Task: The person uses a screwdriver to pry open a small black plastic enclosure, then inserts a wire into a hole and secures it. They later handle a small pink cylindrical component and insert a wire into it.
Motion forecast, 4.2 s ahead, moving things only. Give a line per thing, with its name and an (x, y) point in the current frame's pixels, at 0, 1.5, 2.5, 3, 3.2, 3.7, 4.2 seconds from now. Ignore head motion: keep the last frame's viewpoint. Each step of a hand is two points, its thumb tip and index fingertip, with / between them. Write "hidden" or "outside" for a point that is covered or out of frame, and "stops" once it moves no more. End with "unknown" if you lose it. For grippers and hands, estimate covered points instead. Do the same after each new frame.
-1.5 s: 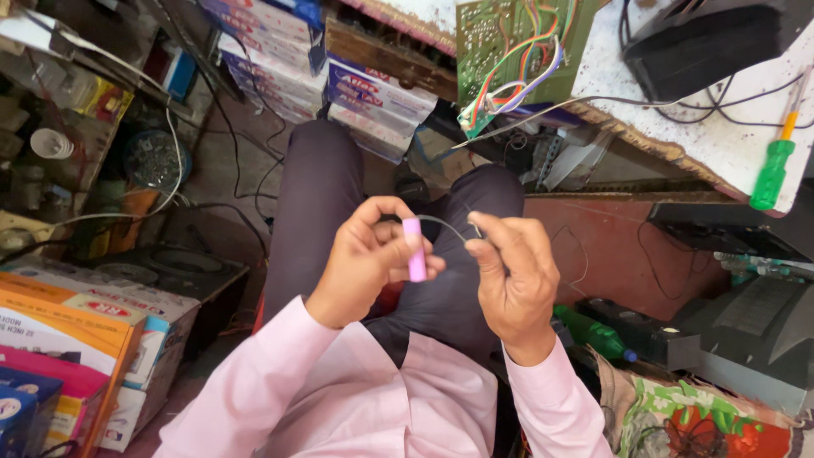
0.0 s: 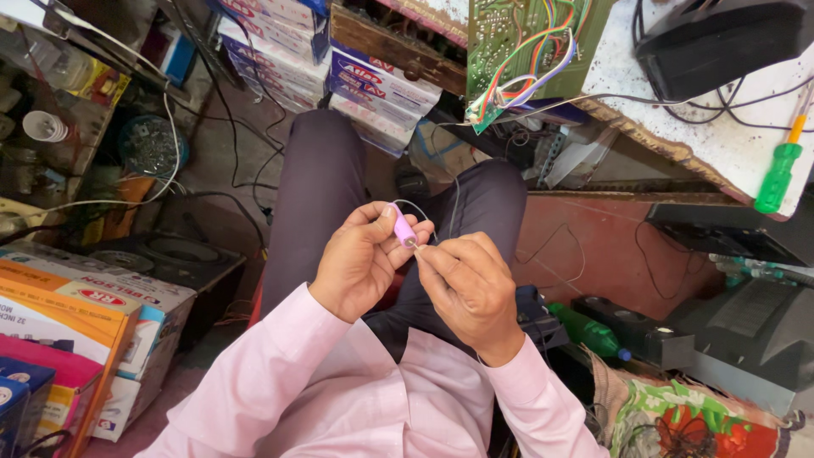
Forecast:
small pink cylindrical battery: (403, 229) (387, 223) (371, 245) hidden hidden hidden hidden
thin black wire: (454, 210) (441, 206) (393, 210) (444, 207) (464, 206) (510, 202) (603, 190)
left hand: (388, 207)/(392, 208) (371, 203)/(375, 203) (362, 224)/(367, 205) outside unknown
right hand: (419, 254)/(426, 248) (407, 259)/(409, 250) (424, 228)/(425, 221) (451, 246)/(449, 240) (485, 258)/(488, 251) (530, 263)/(521, 247) (622, 232)/(622, 220)

